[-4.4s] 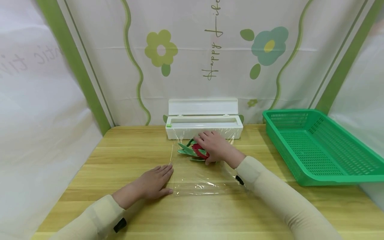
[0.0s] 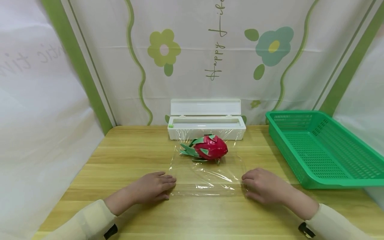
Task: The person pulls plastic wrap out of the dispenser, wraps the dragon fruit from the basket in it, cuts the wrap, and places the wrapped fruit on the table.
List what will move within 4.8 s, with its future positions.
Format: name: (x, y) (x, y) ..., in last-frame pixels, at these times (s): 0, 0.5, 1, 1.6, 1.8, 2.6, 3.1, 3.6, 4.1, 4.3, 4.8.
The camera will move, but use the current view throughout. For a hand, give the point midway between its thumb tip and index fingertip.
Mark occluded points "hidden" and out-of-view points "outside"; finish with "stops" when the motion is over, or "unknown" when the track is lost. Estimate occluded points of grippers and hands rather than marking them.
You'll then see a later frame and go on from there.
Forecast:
clear plastic wrap sheet: (207, 166) (207, 166) (207, 166) (207, 166) (207, 166) (207, 166) (207, 165) (207, 163) (208, 160) (208, 158) (208, 155)
left hand: (172, 193) (171, 195) (170, 195) (170, 193) (169, 192) (172, 196) (171, 192) (168, 185) (167, 177) (167, 174) (167, 162)
right hand: (246, 191) (247, 195) (247, 195) (248, 193) (247, 193) (248, 192) (248, 192) (251, 186) (251, 175) (251, 170) (250, 166)

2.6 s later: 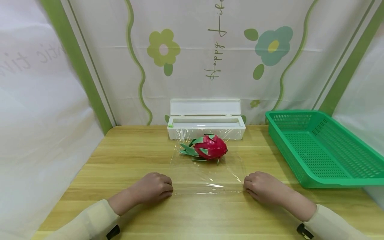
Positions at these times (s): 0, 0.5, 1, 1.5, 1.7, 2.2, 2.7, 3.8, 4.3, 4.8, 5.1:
clear plastic wrap sheet: (207, 165) (207, 164) (207, 162) (208, 159) (207, 157) (207, 154) (208, 151) (209, 148) stops
left hand: (172, 195) (170, 192) (168, 184) (166, 177) (166, 174) (166, 162) (170, 148) (177, 133) (180, 133) (183, 136) (185, 138)
right hand: (247, 192) (248, 192) (250, 186) (251, 174) (250, 170) (249, 165) (251, 163) (250, 156) (250, 153) (250, 151) (248, 148)

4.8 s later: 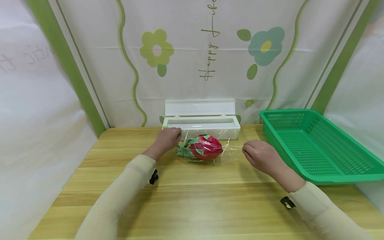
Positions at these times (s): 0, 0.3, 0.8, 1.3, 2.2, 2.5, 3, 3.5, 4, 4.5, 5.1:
left hand: (178, 137) (180, 139) (183, 141) (183, 142) (187, 145) (190, 149) stops
right hand: (245, 150) (243, 148) (243, 145) (240, 142) (238, 142) (237, 141) (235, 142) (237, 142) (228, 149) (218, 151) (215, 150)

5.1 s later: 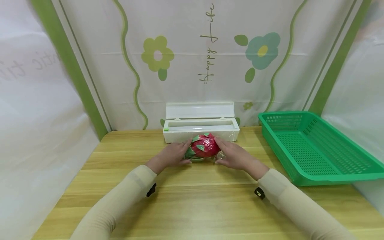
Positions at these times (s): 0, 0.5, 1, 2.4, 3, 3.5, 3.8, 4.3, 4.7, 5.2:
red dragon fruit with green leaves: (203, 146) (202, 146) (202, 145) (202, 147) (202, 149) (202, 150) (203, 150) (203, 152) stops

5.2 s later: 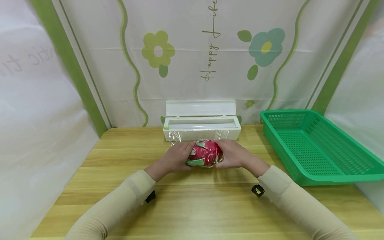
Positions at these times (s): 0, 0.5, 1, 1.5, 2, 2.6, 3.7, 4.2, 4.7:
right hand: (214, 155) (212, 155) (211, 154) (208, 152) (208, 151) (206, 155) stops

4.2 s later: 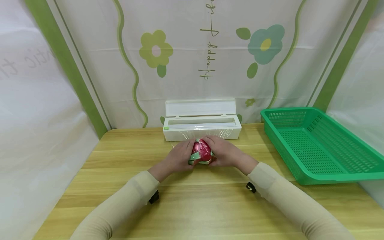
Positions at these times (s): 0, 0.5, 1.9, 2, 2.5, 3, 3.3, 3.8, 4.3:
right hand: (205, 153) (205, 153) (204, 150) (203, 150) (203, 150) (203, 150) (202, 150) (201, 145) (206, 143)

